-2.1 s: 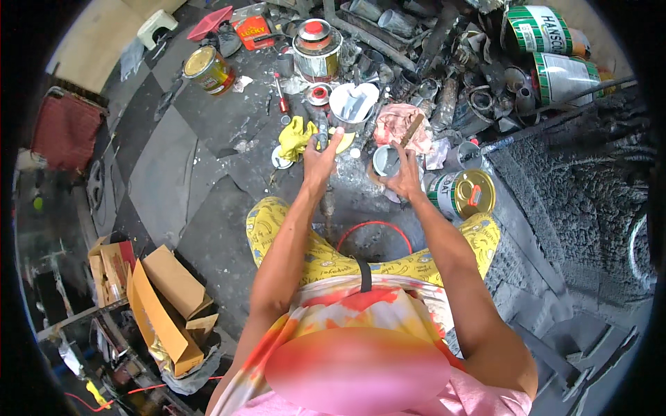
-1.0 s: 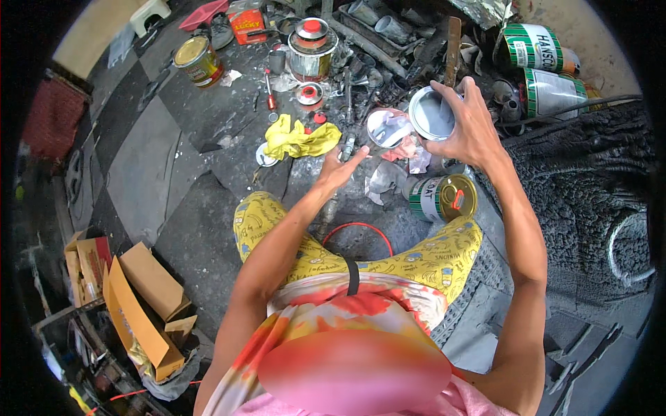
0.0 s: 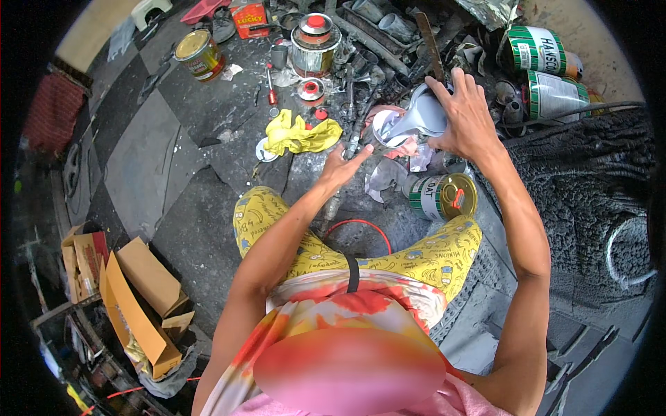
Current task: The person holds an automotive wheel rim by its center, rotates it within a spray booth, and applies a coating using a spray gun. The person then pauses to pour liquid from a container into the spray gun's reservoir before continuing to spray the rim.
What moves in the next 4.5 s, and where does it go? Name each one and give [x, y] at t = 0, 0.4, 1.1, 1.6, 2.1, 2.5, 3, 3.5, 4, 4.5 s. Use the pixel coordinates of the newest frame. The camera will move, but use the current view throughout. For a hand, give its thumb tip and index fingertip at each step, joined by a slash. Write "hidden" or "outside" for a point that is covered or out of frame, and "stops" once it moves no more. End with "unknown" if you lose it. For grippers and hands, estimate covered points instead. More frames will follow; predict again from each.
metal spray gun with white-lined cup: [369, 135] [370, 136] [361, 121] [312, 109] [245, 158] [50, 253] hidden hidden hidden hidden
small open paint can with stir stick: [429, 111] [429, 112] [398, 143] [372, 158] [360, 153] [360, 153] hidden hidden hidden hidden
left hand: [371, 146]/[341, 140] [371, 147]/[350, 145] [356, 128]/[333, 133] [307, 118]/[312, 130] [247, 172]/[260, 180] [50, 294]/[71, 283] unknown
right hand: [437, 136]/[433, 76] [436, 135]/[433, 76] [393, 149]/[418, 119] [367, 172]/[388, 142] [421, 234]/[427, 222] [226, 337]/[211, 277] unknown

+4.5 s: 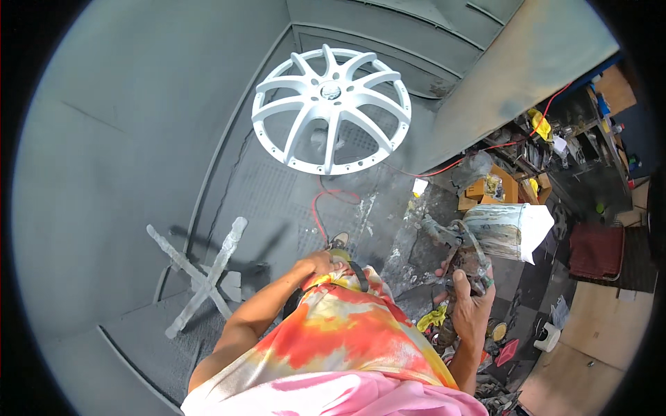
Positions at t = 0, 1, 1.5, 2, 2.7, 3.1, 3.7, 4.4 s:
metal spray gun with white-lined cup: [478, 242] [453, 247] [495, 229] [477, 218] [452, 217] [450, 215] [455, 203] [469, 208]
left hand: [344, 265]/[330, 265] [348, 264]/[334, 257] [335, 238]/[323, 242] [305, 182]/[313, 177] [320, 179]/[325, 172] [329, 183]/[334, 163] [336, 183]/[343, 167] [332, 182]/[339, 174]
right hand: [458, 266]/[460, 254] [433, 277]/[437, 262] [475, 247]/[476, 239] [455, 237]/[455, 230] [423, 231]/[429, 225] [421, 227]/[425, 225] [420, 217]/[427, 211] [442, 222]/[445, 219]

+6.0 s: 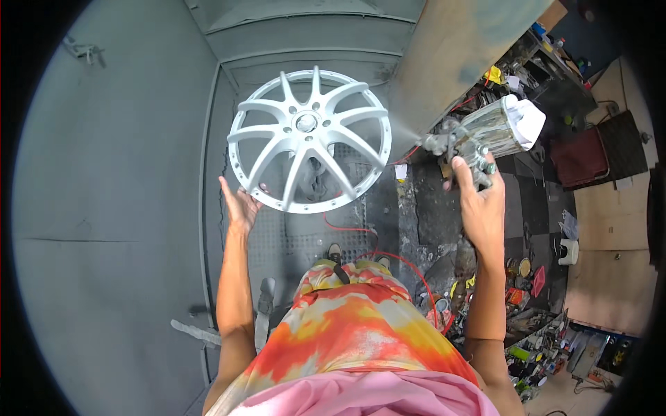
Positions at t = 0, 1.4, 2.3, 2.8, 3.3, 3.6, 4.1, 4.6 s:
metal spray gun with white-lined cup: [478, 138] [478, 137] [472, 140] [471, 143] [481, 148] [453, 170] [343, 142] [305, 153]
white spoked wheel rim: [308, 134] [307, 137] [304, 145] [311, 135] [304, 135] [294, 139] [278, 151] [286, 140]
left hand: [221, 176]/[259, 176] [256, 204]/[289, 198] [251, 205]/[285, 199] [214, 178]/[255, 173] [237, 210]/[271, 206] [274, 243]/[304, 247] [255, 212]/[283, 196] [291, 198]/[324, 183]
right hand: [459, 157]/[460, 156] [458, 150]/[462, 151] [452, 157]/[457, 157] [454, 164]/[454, 161] [468, 166]/[468, 165] [441, 202]/[438, 192] [339, 177]/[351, 172] [305, 197]/[312, 181]

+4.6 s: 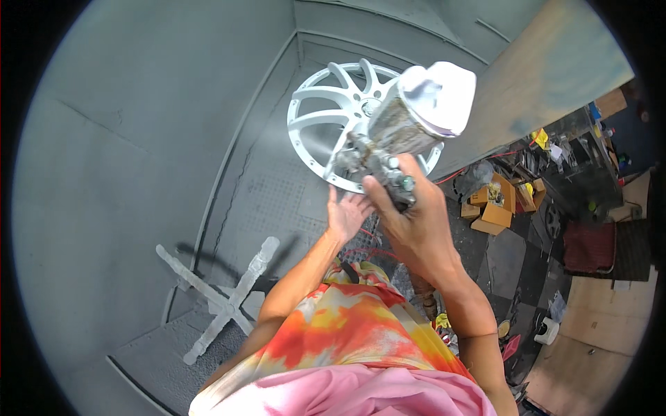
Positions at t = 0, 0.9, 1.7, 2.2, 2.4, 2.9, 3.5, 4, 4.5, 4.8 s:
metal spray gun with white-lined cup: [390, 141] [374, 154] [407, 175] [440, 159] [437, 142] [374, 177] [422, 133] [404, 120] [473, 129] [501, 134]
left hand: [329, 179]/[364, 177] [306, 179]/[340, 176] [380, 182]/[403, 177] [311, 184]/[341, 182] [299, 177]/[328, 171] [357, 183]/[388, 181] [319, 184]/[348, 181] [338, 194]/[355, 183] [354, 200]/[356, 185] [275, 135]/[290, 137]
right hand: [373, 181]/[385, 170] [364, 189]/[374, 178] [388, 213]/[397, 200] [414, 194]/[424, 185] [416, 173]/[427, 167] [360, 214]/[371, 201] [400, 170]/[412, 158] [384, 158]/[397, 149] [452, 160]/[454, 160] [484, 155]/[488, 152]

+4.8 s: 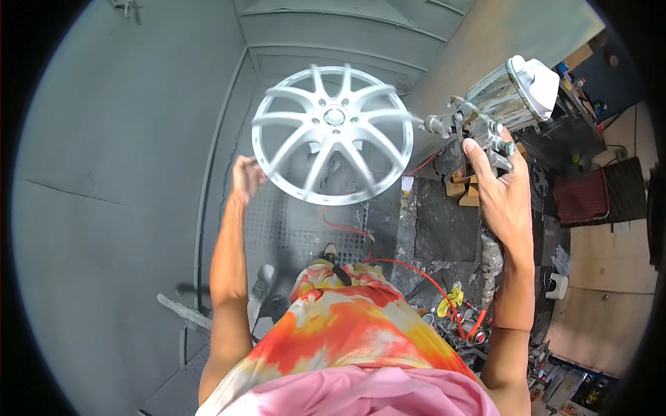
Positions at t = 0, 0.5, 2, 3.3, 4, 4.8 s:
metal spray gun with white-lined cup: [483, 118] [451, 193] [498, 120] outside outside outside
left hand: [251, 155]/[266, 154] [201, 167]/[221, 162] [320, 238]/[333, 233] outside outside [365, 335]/[358, 337]
right hand: [469, 143]/[471, 137] [444, 226]/[447, 218] [512, 140]/[503, 136] [416, 291]/[407, 288] [422, 271]/[417, 265] [450, 218]/[448, 216]

